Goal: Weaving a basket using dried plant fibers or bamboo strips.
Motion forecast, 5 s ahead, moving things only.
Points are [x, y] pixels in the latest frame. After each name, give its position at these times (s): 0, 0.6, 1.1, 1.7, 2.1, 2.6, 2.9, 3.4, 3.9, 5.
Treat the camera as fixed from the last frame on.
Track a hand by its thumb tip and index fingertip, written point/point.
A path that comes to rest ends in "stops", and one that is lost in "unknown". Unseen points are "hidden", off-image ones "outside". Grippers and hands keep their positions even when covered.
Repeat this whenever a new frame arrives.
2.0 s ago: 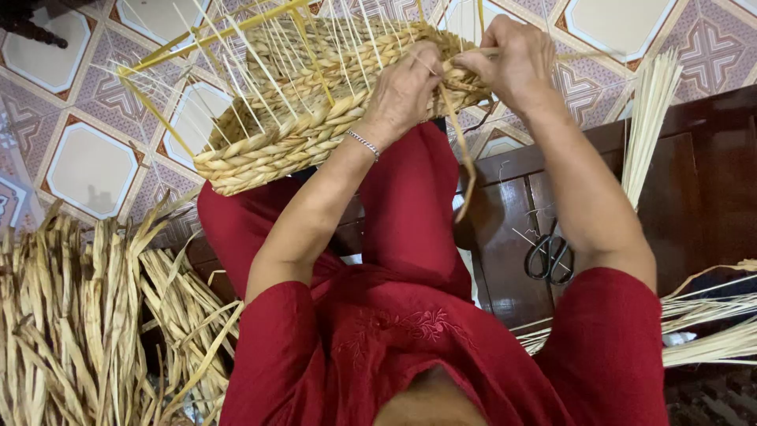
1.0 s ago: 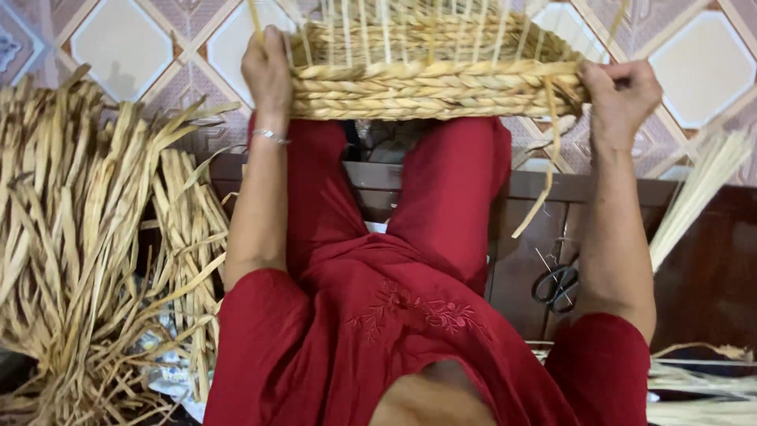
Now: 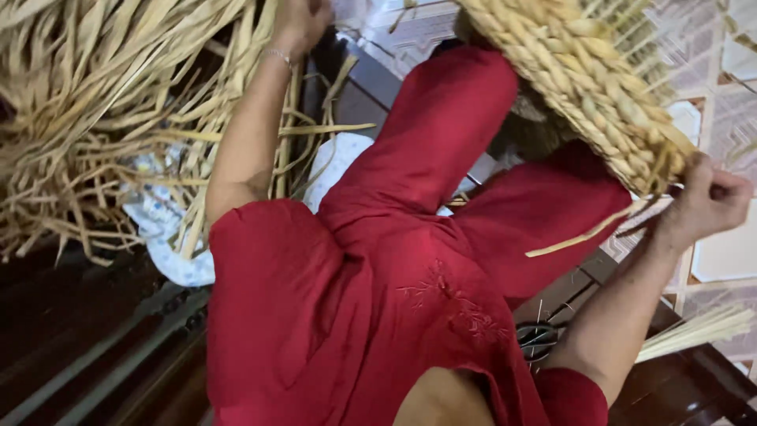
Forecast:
woven basket with yellow frame: [585, 77] [622, 94] [599, 88] [601, 63] [611, 34] [611, 34] [606, 42] [612, 53] [602, 50] [619, 57]
long dried fiber strand: [313, 129] [313, 129] [239, 136] [453, 122] [517, 156] [651, 238] outside [725, 281] [748, 262] [697, 163]
right hand: [702, 168]/[707, 179] [725, 176]/[723, 188] [712, 161]/[712, 182] [746, 164]/outside [672, 145]/[667, 123] outside outside [710, 164]/[713, 164] [680, 152]/[688, 159] [737, 182]/outside

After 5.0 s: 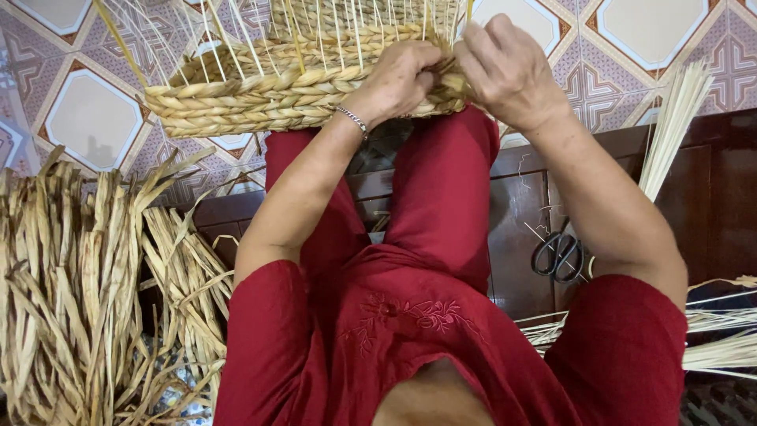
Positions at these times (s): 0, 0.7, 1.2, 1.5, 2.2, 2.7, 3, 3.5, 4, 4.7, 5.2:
woven basket with yellow frame: [307, 80] [309, 81] [306, 79] [306, 80] [313, 80] [313, 81] [314, 79] [314, 74] [306, 73] [292, 82] [345, 75]
long dried fiber strand: [455, 65] [464, 68] [502, 48] [504, 52] hidden hidden hidden hidden hidden hidden hidden
left hand: [431, 78]/[446, 65] [441, 67]/[437, 61] [429, 43]/[430, 10] [434, 56]/[446, 23] [439, 49]/[439, 38] [440, 58]/[445, 60] [442, 54]/[443, 64] [459, 65]/[450, 63] [446, 50]/[441, 63] [317, 91]/[307, 114] [257, 116]/[246, 133]
right hand: [473, 60]/[466, 45] [471, 57]/[475, 53] [473, 84]/[487, 76] [486, 104]/[490, 104] [473, 49]/[473, 40] [462, 32]/[454, 14] [476, 48]/[470, 49] [492, 37]/[481, 44] [556, 86]/[544, 88] [427, 15]/outside [524, 17]/outside

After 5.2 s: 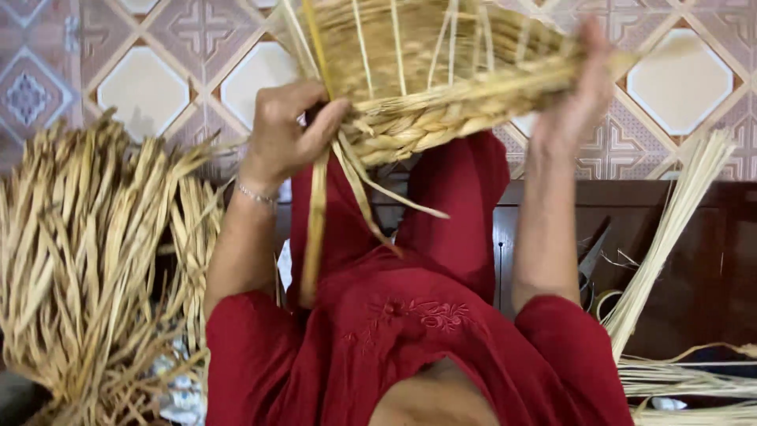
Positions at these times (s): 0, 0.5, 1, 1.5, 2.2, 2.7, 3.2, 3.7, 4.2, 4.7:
woven basket with yellow frame: [432, 77] [440, 104] [422, 105] [417, 101] [420, 96] [415, 95] [420, 97] [428, 97] [427, 95] [411, 100]
left hand: [346, 102]/[330, 116] [349, 97]/[347, 98] [356, 104]/[348, 108] [346, 106]/[347, 116] [330, 100]/[329, 104] [367, 108]/[343, 58] [363, 116]/[361, 91] [361, 112]/[348, 110] [354, 83]/[363, 64] [370, 140]/[382, 98]
right hand: [601, 50]/[585, 22] [553, 181]/[549, 187] [356, 134]/[344, 144] [362, 104]/[354, 90] [372, 93]/[375, 88] [381, 99]/[374, 85] [389, 93]/[399, 91] [390, 106]/[407, 98] [386, 152]/[399, 130] [390, 103]/[383, 92]

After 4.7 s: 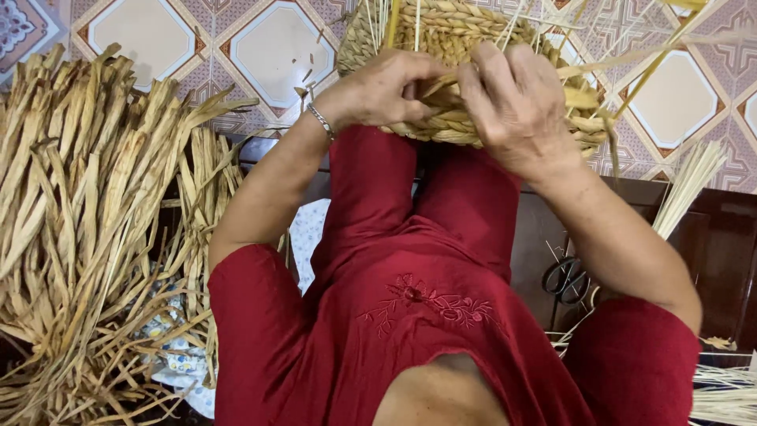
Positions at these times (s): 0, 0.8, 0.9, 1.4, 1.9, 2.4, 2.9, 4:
woven basket with yellow frame: [491, 80] [490, 80] [490, 81] [486, 77] [490, 79] [493, 81] [498, 83] [424, 100]
left hand: [430, 114]/[448, 74] [432, 97]/[425, 95] [435, 90]/[425, 87] [441, 63]/[437, 44] [438, 88]/[467, 74] [467, 98]/[464, 88] [458, 101]/[458, 85] [256, 167]/[209, 153]
right hand: [478, 78]/[476, 65] [479, 85]/[491, 85] [479, 91]/[494, 84] [504, 101]/[511, 70] [482, 95]/[483, 82] [498, 83]/[500, 83] [484, 94]/[509, 102] [491, 114]/[489, 113]

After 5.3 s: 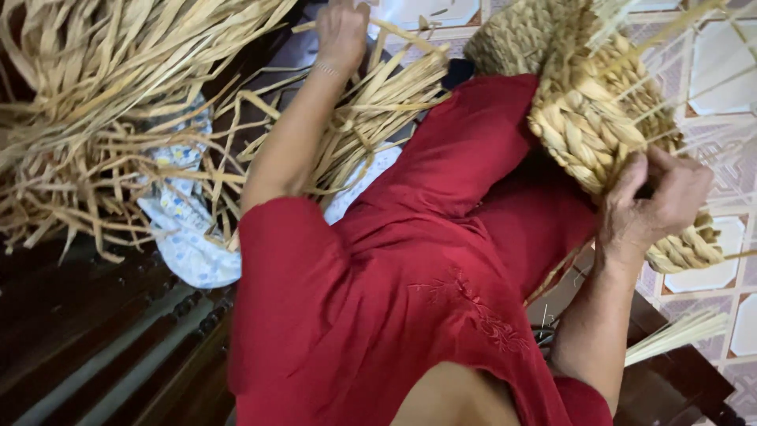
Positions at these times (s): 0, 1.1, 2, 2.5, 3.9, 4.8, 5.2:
woven basket with yellow frame: [609, 118] [653, 162] [670, 155] [668, 164] [655, 156] [665, 158] [655, 153]
long dried fiber strand: [384, 27] [661, 216] [683, 171] [650, 162] [680, 189] [726, 294] [720, 311]
left hand: [359, 19]/[361, 13] [520, 137]/[524, 133] [649, 140]/[676, 113] [630, 160]/[625, 156] [649, 185]/[647, 164] [660, 141]/[722, 108] [628, 166]/[668, 166]
right hand: [643, 173]/[651, 163] outside [692, 187]/[697, 180] [646, 154]/[658, 167] [700, 192]/[703, 189] [654, 218]/[688, 222] [671, 226]/[680, 219]

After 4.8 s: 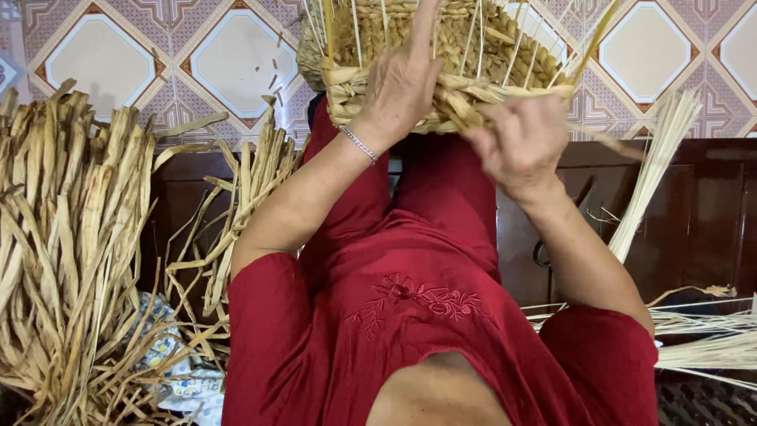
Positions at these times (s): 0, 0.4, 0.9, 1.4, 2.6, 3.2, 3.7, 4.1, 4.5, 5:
woven basket with yellow frame: [444, 69] [442, 66] [442, 69] [442, 69] [438, 67] [412, 63] [418, 74] [420, 67] [420, 68] [414, 72]
long dried fiber strand: [580, 130] [599, 142] [606, 143] hidden hidden hidden hidden hidden hidden hidden
left hand: [432, 58]/[433, 5] [434, 92]/[458, 68] [446, 64]/[439, 48] [452, 66]/[453, 67] [461, 67]/[460, 68] [419, 48]/[420, 39] [436, 71]/[417, 34] [423, 64]/[425, 63] [437, 76]/[442, 75] [455, 107]/[439, 92]
right hand: [476, 119]/[494, 104] [502, 109]/[502, 98] [492, 60]/[492, 57] [478, 55]/[470, 36] [507, 67]/[498, 71] [530, 78]/[519, 92] [624, 136]/[592, 140] [487, 161]/[499, 146] [490, 126]/[492, 110] [504, 68]/[506, 69]

